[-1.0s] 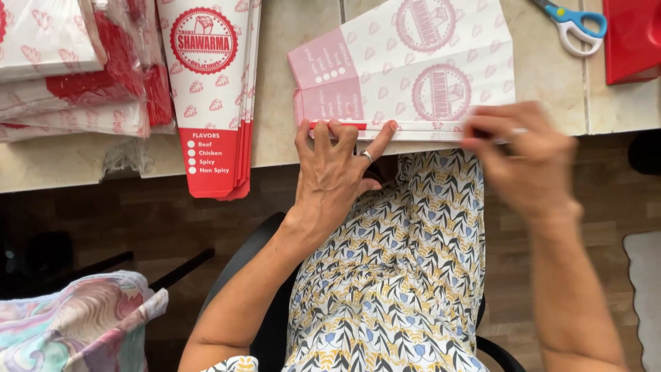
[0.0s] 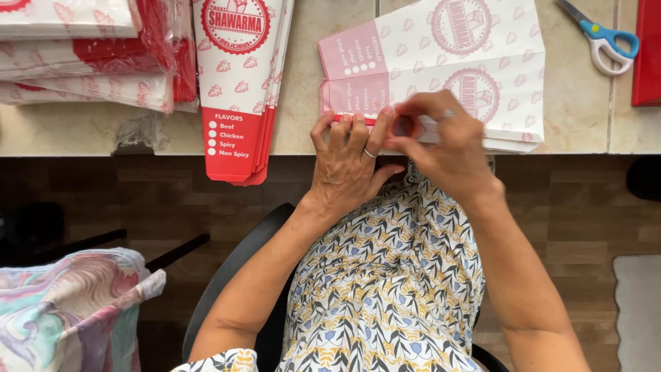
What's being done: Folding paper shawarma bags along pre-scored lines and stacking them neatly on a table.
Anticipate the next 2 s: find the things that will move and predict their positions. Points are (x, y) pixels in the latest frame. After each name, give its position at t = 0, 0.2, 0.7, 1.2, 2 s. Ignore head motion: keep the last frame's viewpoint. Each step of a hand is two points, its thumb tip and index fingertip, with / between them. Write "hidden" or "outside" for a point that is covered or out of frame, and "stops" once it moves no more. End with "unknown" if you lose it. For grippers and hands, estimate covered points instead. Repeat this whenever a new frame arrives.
small orange ring-shaped tool: (405, 126) (378, 119) hidden hidden hidden
left hand: (400, 167)/(385, 115) (400, 165)/(388, 115) (421, 144)/(411, 124) (356, 118)/(355, 102) (303, 120)/(315, 87)
right hand: (390, 137)/(405, 108) (371, 134)/(392, 84) (424, 132)/(427, 132) stops

